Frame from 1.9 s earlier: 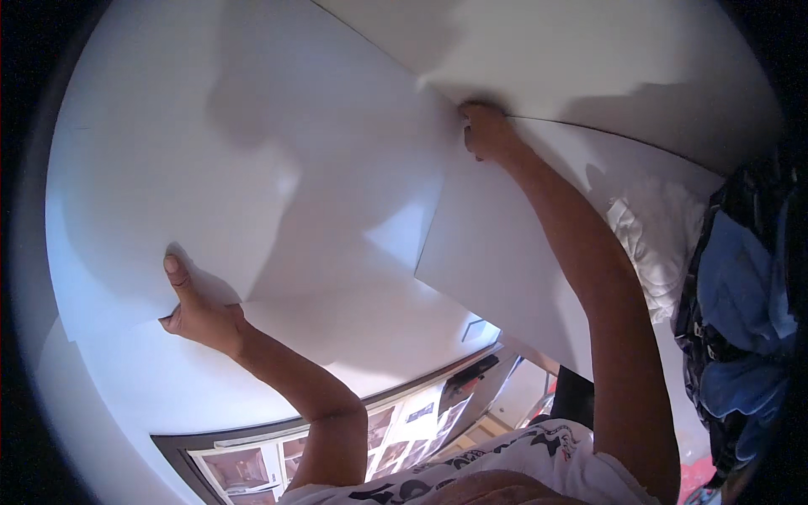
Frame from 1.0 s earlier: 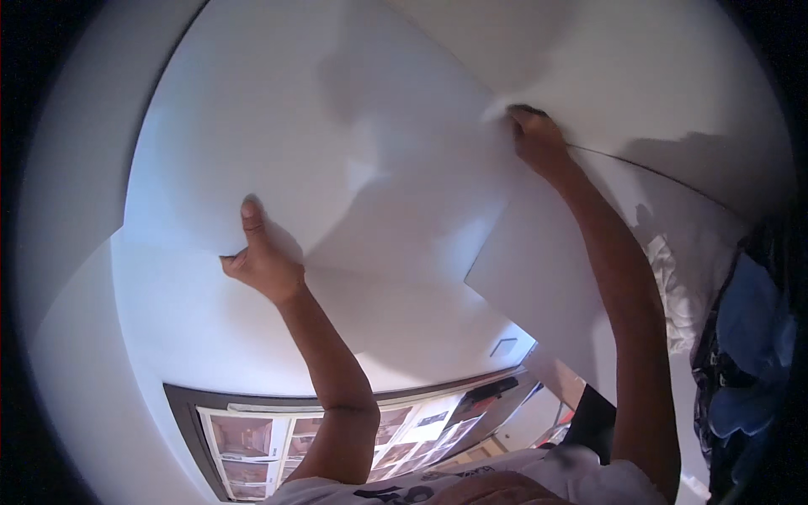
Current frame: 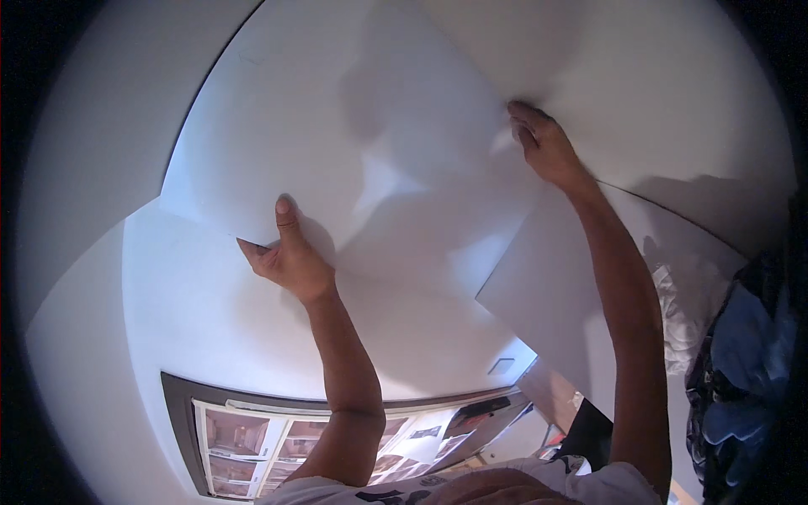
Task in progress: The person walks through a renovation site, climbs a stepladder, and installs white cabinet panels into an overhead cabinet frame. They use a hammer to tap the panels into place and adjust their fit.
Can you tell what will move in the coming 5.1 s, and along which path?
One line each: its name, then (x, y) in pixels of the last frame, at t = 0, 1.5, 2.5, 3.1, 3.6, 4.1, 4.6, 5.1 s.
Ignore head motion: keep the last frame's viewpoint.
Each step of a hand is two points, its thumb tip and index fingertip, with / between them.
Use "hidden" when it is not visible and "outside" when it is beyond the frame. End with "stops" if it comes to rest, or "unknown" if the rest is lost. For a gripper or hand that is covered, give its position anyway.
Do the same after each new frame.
white laminate panel: (347, 139) (344, 137) (362, 139) (377, 214) (369, 194) (341, 175) (327, 159) (332, 163)
white rag: (684, 309) (684, 309) (684, 309) (684, 309) (616, 273) (521, 180) (378, 25) (295, 128)
left hand: (282, 196)/(252, 200) (285, 196)/(255, 200) (288, 182)/(243, 204) (295, 196)/(231, 205) (267, 212)/(248, 211) (240, 240)/(212, 235) (240, 246)/(224, 220) (257, 227)/(234, 210)
right hand: (522, 122)/(511, 103) outside (433, 8)/outside (636, 274)/(641, 244) (626, 240)/(630, 215) (530, 158)/(541, 142) outside (275, 66)/(272, 27)

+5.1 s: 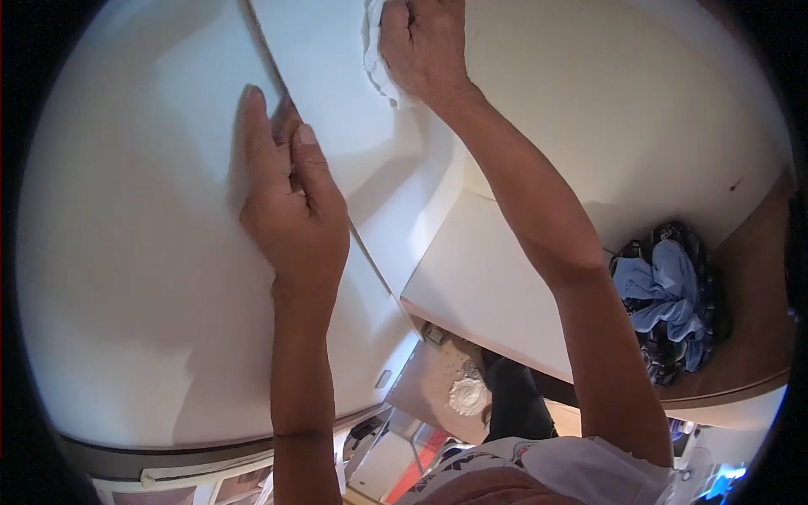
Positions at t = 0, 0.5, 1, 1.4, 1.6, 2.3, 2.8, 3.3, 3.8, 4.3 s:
white laminate panel: (360, 114) (380, 106) (396, 175) (404, 139) stops
white rag: (380, 57) (407, 32) (444, 121) (458, 163) (449, 186) (443, 232) (385, 110) (429, 47) (485, 30) (483, 36)
left hand: (307, 131)/(262, 94) (308, 127)/(281, 95) (299, 133)/(279, 85) (250, 442)/(232, 426) (206, 504)/(191, 502) (226, 443)/(183, 468) (233, 428)/(195, 453) (228, 437)/(193, 459) stops
right hand: outside outside (371, 11)/outside (457, 158)/(467, 149) (452, 173)/(458, 164) (429, 236)/(441, 215) (371, 97)/(388, 57) outside outside outside

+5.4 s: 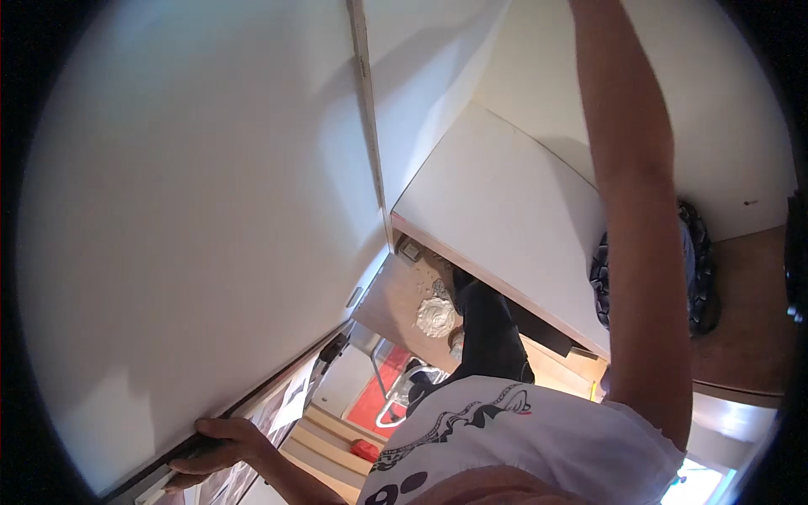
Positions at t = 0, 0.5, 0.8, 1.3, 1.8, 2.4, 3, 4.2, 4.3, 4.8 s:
white rag: hidden (462, 98) (401, 164) outside (468, 84) (475, 87) (449, 88) (380, 138) (372, 144) (542, 244)
left hand: (192, 419)/(165, 458) (190, 423)/(163, 468) (190, 419)/(161, 460) (200, 410)/(172, 448) (191, 429)/(167, 469) (185, 425)/(163, 465) (189, 412)/(161, 447) (198, 406)/(166, 440) (194, 403)/(163, 436) (187, 402)/(145, 426)

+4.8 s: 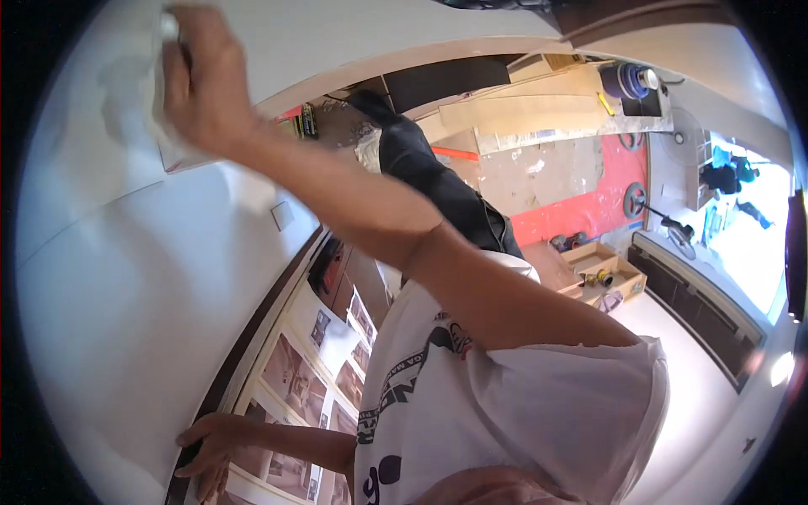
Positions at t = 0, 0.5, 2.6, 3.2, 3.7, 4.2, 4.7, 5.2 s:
white rag: (164, 76) outside outside hidden hidden hidden hidden hidden
orange-handled claw hammer: (454, 154) (454, 154) (454, 154) (454, 154) (435, 146) (430, 148) (457, 156) (475, 169)
left hand: (176, 438)/(175, 472) (164, 415)/(163, 455) (417, 247)/(408, 247) (412, 252)/(406, 251) (401, 250)/(411, 256) (407, 251)/(410, 254) (401, 252)/(409, 256) (393, 267)/(384, 264)
right hand: (171, 53)/(165, 25) outside (417, 153)/(401, 144) (448, 153)/(442, 141) (451, 150)/(443, 138) (451, 152)/(444, 143) (466, 168)/(468, 160) (489, 181)/(486, 171)

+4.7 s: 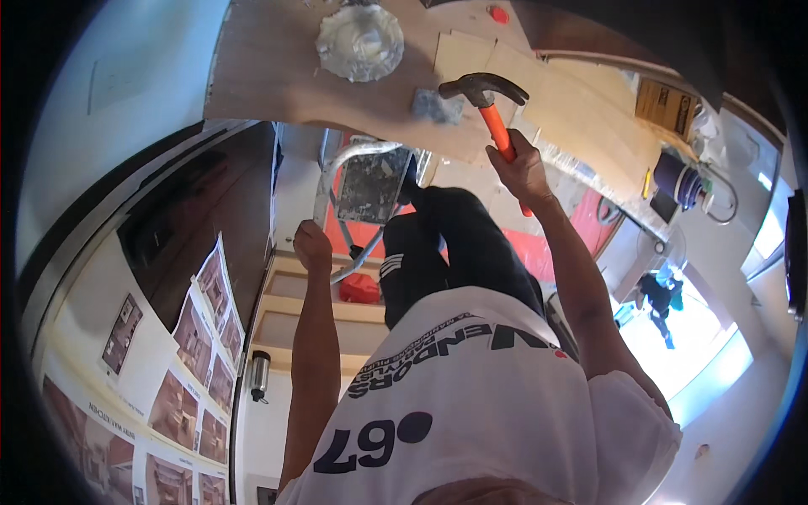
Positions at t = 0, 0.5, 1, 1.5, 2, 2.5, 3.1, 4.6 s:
orange-handled claw hammer: (495, 124) (561, 183) (576, 265) (550, 284) (503, 288) (533, 296) (561, 303) (620, 315)
left hand: (307, 220)/(315, 229) (287, 228)/(276, 218) (271, 207)/(260, 209) (438, 163)/(430, 154) (540, 187)/(534, 184) (582, 221)/(579, 215) (610, 268)/(609, 264) (648, 275)/(647, 273)
right hand: (493, 149)/(501, 140) (508, 190)/(513, 172) (529, 251)/(537, 246) (520, 276)/(519, 275) (481, 276)/(478, 277) (506, 288)/(501, 286) (548, 297)/(544, 296) (613, 312)/(610, 311)

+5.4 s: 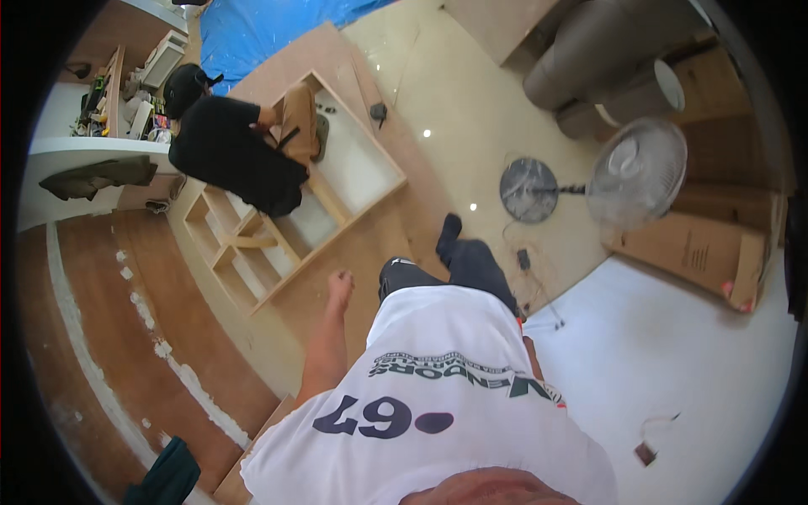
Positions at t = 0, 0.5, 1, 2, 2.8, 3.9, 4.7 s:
orange-handled claw hammer: (521, 323) (528, 131) (447, 54) (452, 37) (382, 62) (334, 343) hidden
plywood strip: (360, 82) (360, 82) (360, 82) (365, 64) (477, 216) (465, 382) (474, 487)
left hand: (348, 274)/(349, 272) (401, 209)/(400, 216) (390, 77)/(385, 83) (393, 77)/(381, 78) (504, 175)/(487, 181) (455, 366)/(463, 346) (468, 476)/(468, 471)
right hand: (516, 336)/(520, 332) (530, 148)/(536, 144) (462, 51)/(462, 48) (459, 30)/(456, 25) (397, 52)/(395, 46) (336, 336)/(330, 330) (403, 470)/(398, 468)

